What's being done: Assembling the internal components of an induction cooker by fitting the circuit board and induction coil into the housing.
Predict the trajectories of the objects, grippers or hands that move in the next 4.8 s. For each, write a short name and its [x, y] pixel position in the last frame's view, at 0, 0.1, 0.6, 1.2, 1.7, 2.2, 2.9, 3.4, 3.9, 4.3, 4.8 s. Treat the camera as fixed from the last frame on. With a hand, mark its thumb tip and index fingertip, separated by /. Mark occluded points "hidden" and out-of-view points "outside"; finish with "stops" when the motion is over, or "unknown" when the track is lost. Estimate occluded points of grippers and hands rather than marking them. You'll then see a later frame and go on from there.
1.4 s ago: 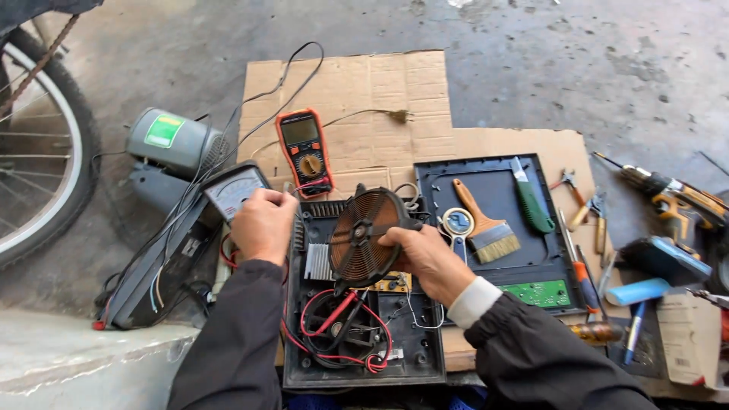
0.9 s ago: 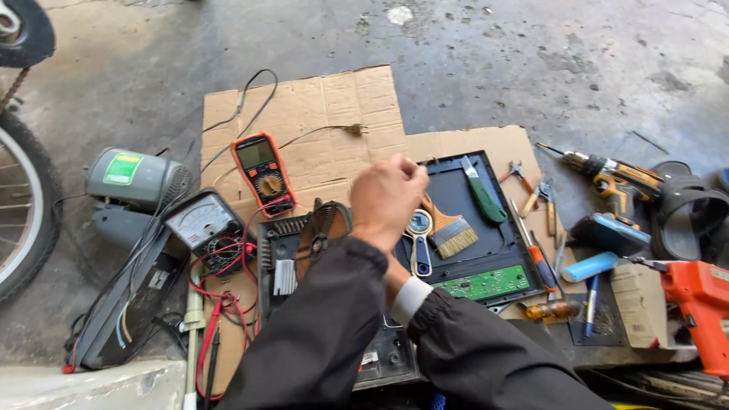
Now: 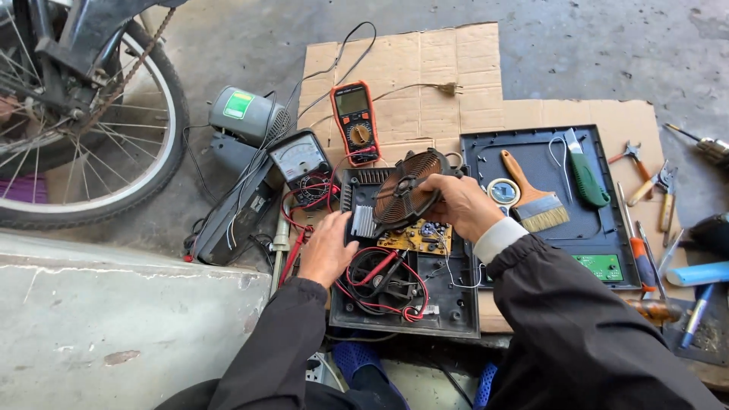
round copper induction coil: [408, 191] [407, 191] [407, 188] [404, 186] [404, 187] [400, 189] [410, 193] [410, 216] [406, 186] [373, 167] [363, 190]
red and black test leads with probes: [382, 280] [382, 280] [382, 280] [382, 280] [382, 280] [394, 280] [384, 296] stops
left hand: [354, 247]/[348, 215] [361, 246]/[357, 208] [365, 242]/[373, 206] [368, 247]/[368, 209] [370, 248]/[370, 208] [389, 283]/[381, 272] [344, 249]/[344, 241] [353, 232]/[355, 230] [349, 234]/[352, 230] [348, 232]/[351, 229] [308, 208]/[334, 212]
right hand: [420, 187]/[426, 185] [419, 187]/[425, 184] [421, 183]/[428, 179] [420, 178]/[422, 176] [418, 183]/[421, 179] [414, 184]/[420, 177] [425, 191]/[434, 185] [423, 229]/[433, 219] [426, 167]/[433, 170] [386, 138]/[396, 154] [376, 195]/[387, 192]

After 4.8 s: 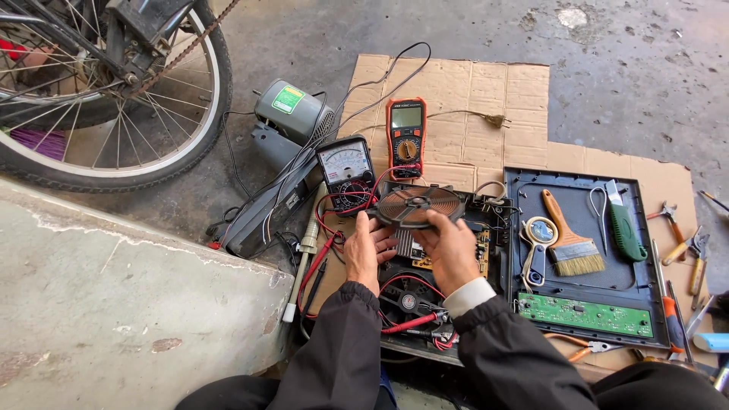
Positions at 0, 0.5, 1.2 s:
round copper induction coil: [417, 205] [413, 222] [412, 226]
left hand: [362, 214]/[382, 222] [388, 243]/[374, 239] [383, 246]/[369, 240]
right hand: [430, 213]/[437, 211] [428, 254]/[435, 247] outside

